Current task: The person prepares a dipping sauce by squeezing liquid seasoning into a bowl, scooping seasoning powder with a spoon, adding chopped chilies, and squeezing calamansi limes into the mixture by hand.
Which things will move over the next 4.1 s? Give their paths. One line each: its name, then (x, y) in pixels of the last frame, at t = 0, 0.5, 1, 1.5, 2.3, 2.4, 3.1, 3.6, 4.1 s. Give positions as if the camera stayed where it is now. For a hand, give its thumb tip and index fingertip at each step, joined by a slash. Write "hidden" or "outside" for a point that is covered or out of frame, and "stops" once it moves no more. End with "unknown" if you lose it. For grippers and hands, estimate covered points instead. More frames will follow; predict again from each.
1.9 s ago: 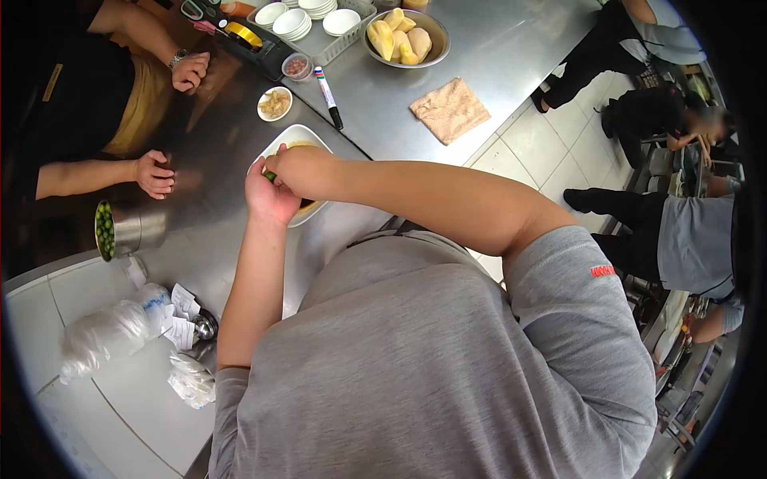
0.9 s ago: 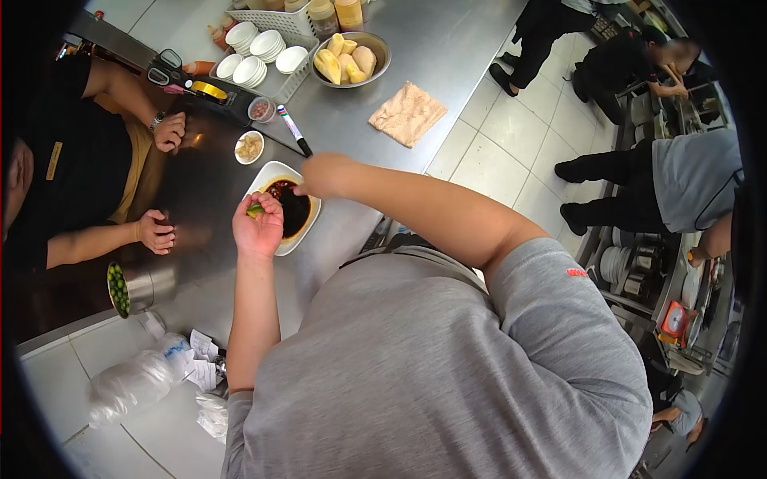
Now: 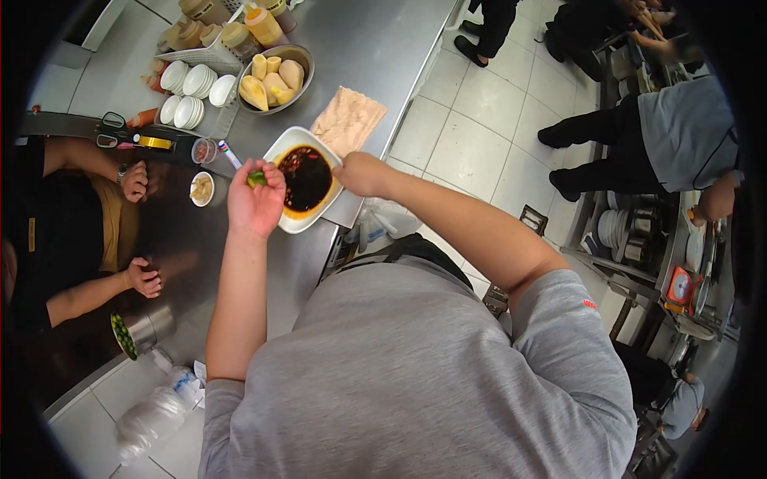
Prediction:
small green calamansi lime: (256, 178) (279, 156) (269, 168) (278, 172) (288, 183) (287, 181) (284, 177) (276, 178) hidden
small green calamansi lime: hidden hidden hidden (323, 135) (297, 162) (292, 164) hidden hidden (277, 180)
left hand: (253, 159)/(258, 166) (280, 133)/(288, 131) (274, 155)/(281, 135) (283, 156)/(292, 129) (282, 157)/(295, 144) (280, 155)/(292, 144) (269, 150)/(284, 142) (266, 151)/(270, 149) (262, 156)/(274, 153)
right hand: (334, 173)/(348, 181) (337, 212)/(339, 179) (308, 99)/(307, 100) (329, 137)/(314, 124) (309, 172)/(292, 157) (303, 173)/(288, 158) (290, 169)/(280, 159) (274, 171)/(271, 165) (278, 175)/(263, 171)

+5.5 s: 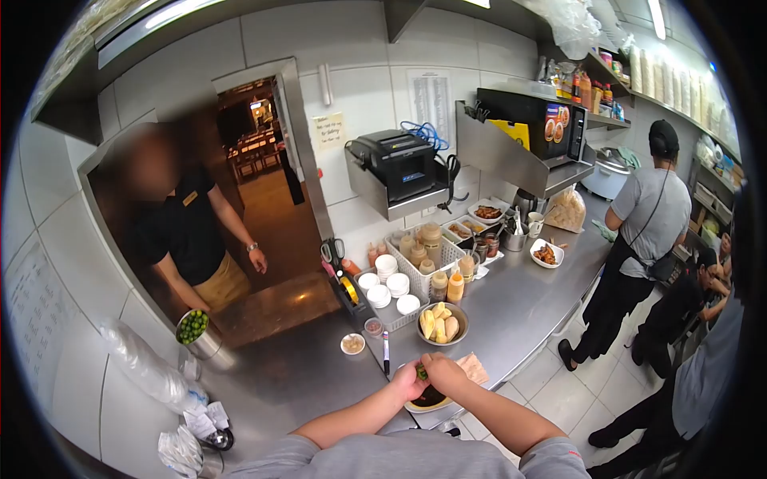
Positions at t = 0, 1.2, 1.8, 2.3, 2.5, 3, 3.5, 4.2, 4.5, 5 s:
left hand: (419, 359)/(427, 359) (420, 352)/(418, 362) (426, 351)/(421, 368) (434, 353)/(425, 372) (436, 357)/(427, 376) (432, 351)/(424, 369) (431, 347)/(426, 368) (440, 362)/(435, 370) (439, 367)/(435, 371) (423, 341)/(421, 355)
right hand: (430, 373)/(429, 367) (469, 367)/(470, 356) outside (529, 459)/(529, 462) (530, 464)/(531, 465) (539, 466)/(538, 468) (534, 459)/(533, 461) (455, 394)/(460, 382) (463, 385)/(467, 375) (450, 390)/(450, 375)

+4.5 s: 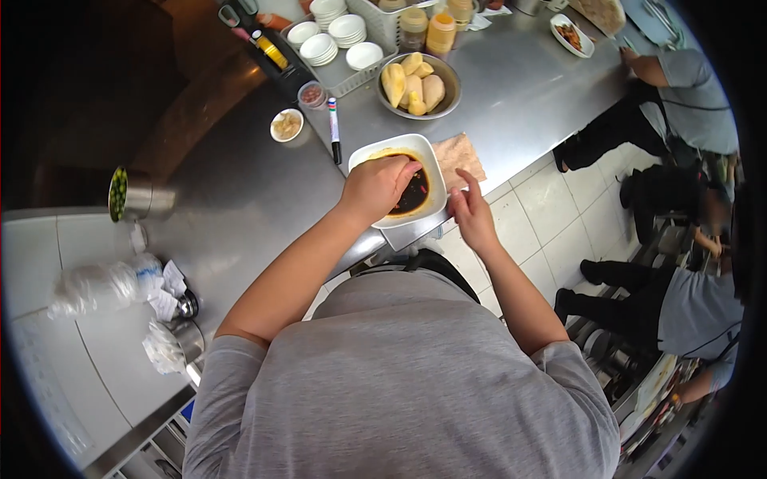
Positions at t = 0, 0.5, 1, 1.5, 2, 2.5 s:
white square bowl of dark dipping sauce: (398, 181) (397, 182) (366, 189) stops
left hand: (415, 167)/(409, 169) (384, 124)/(384, 146) (342, 144)/(349, 166) (334, 141)/(347, 160) (365, 143)/(363, 156) (242, 268)/(256, 276)
right hand: (451, 190)/(457, 173) (432, 194)/(431, 168) (405, 195)/(399, 169) (417, 181)/(412, 159) (424, 192)/(416, 167) (423, 196)/(409, 177)

